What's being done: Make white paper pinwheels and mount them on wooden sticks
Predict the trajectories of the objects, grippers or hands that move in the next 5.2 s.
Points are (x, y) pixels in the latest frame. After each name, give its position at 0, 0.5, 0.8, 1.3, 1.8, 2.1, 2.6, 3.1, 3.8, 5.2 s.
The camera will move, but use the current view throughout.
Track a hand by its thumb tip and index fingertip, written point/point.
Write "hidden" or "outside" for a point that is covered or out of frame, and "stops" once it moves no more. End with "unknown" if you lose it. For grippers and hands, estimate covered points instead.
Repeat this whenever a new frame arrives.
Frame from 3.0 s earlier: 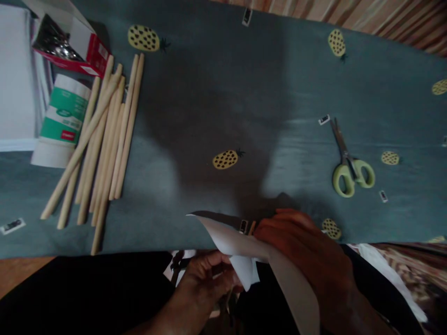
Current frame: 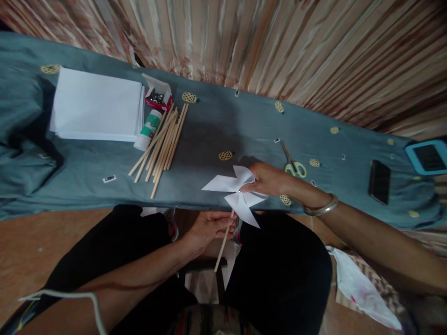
white paper pinwheel: (237, 192) (238, 191) (237, 191) (236, 191) (237, 190) (237, 190) (236, 188) (236, 189) (240, 178) (238, 178)
wooden stick: (227, 232) (229, 232) (229, 232) (229, 232) (228, 231) (228, 230) (229, 230) (230, 231) (231, 221) (231, 220)
right hand: (241, 192)/(246, 193) (241, 191)/(246, 193) (240, 190)/(244, 193) (239, 191)/(244, 192) (240, 192)/(245, 190) (240, 192)/(246, 188) (240, 191)/(243, 186) (239, 191)/(240, 184) (243, 181)/(242, 173) (239, 182)/(244, 175)

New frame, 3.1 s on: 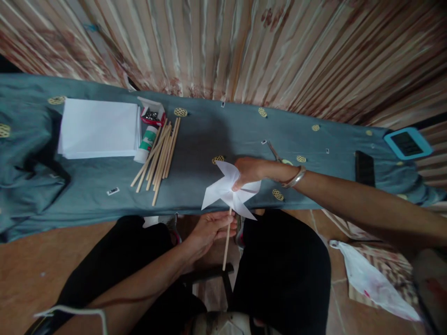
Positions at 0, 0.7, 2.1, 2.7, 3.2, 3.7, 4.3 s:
white paper pinwheel: (231, 190) (233, 179) stops
wooden stick: (228, 229) (228, 219) stops
right hand: (234, 192)/(235, 185) (236, 181)/(235, 175) (233, 183)/(237, 176) (234, 185)/(236, 178) (233, 184)/(237, 179) stops

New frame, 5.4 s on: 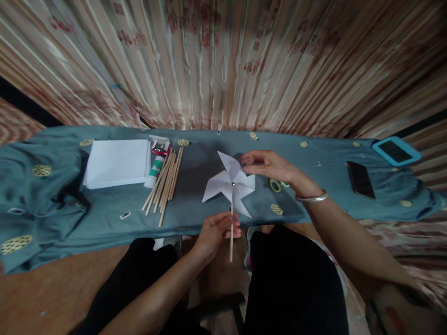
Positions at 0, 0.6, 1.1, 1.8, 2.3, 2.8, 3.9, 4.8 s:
white paper pinwheel: (233, 183) (219, 146) (242, 144) (257, 157) (252, 149) (248, 148) (246, 147) (253, 152)
wooden stick: (232, 222) (227, 183) (233, 179) (240, 184) (238, 182) (235, 180) (235, 183) (238, 186)
left hand: (240, 215)/(239, 216) (231, 179)/(228, 176) (238, 184)/(234, 179) (240, 192)/(237, 187) (240, 189)/(236, 183) (238, 187)/(234, 181) (239, 188)/(234, 182) (243, 192)/(237, 185)
right hand: (243, 172)/(241, 165) (232, 197)/(230, 198) (228, 198)/(228, 202) (288, 156)/(285, 131) (270, 172)/(257, 159) (273, 171)/(265, 162) (261, 189)/(246, 181) (264, 183)/(250, 173)

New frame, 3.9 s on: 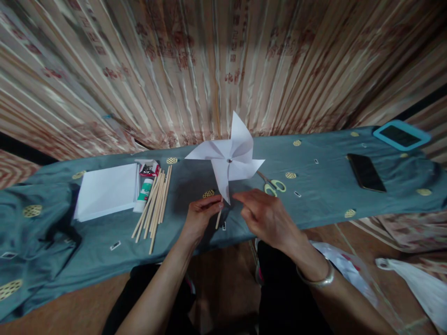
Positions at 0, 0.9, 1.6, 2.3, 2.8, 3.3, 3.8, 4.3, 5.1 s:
white paper pinwheel: (229, 160) (236, 165) (215, 157) (218, 157) (233, 165) (236, 165) (230, 162) stops
wooden stick: (223, 199) (227, 201) (221, 197) (226, 196) (231, 206) (232, 207) (229, 200) stops
left hand: (227, 205)/(223, 197) (231, 208)/(227, 200) (226, 200)/(221, 196) (230, 200)/(225, 196) (236, 208)/(231, 202) (237, 210)/(232, 204) (236, 207)/(230, 200) (233, 208)/(229, 201) (232, 207)/(228, 201)
right hand: (248, 203)/(232, 197) (252, 196)/(237, 187) (220, 214)/(222, 218) (226, 208)/(227, 210) (275, 178)/(268, 154) (271, 182)/(262, 160) (255, 196)/(243, 184) (268, 184)/(258, 173) (250, 202)/(235, 193)

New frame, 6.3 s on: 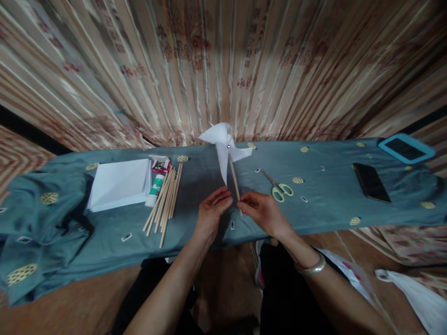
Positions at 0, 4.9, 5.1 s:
white paper pinwheel: (227, 146) (312, 150) (312, 150)
wooden stick: (235, 181) (327, 169) (327, 169)
left hand: (235, 199)/(228, 189) (244, 204)/(236, 198) (240, 205)/(233, 198)
right hand: (237, 203)/(238, 206) (371, 192)/(398, 193) (306, 189)/(312, 174)

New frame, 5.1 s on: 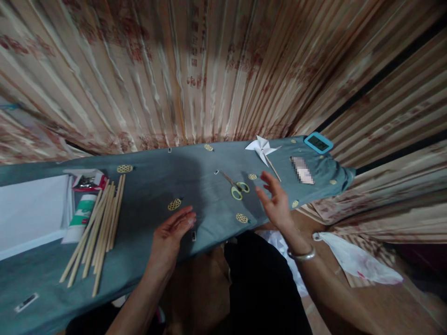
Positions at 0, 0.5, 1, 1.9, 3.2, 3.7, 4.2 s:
white paper sheet: (29, 214) (29, 214) (29, 214) (29, 214) (29, 214) (38, 218) (27, 225)
left hand: (196, 218)/(190, 209) (196, 217)/(190, 209) (209, 212)/(203, 205) (100, 230)/(104, 221) outside outside outside
right hand: (257, 188)/(261, 173) (282, 185)/(281, 178) (249, 202)/(242, 200) (137, 216)/(134, 213) unknown

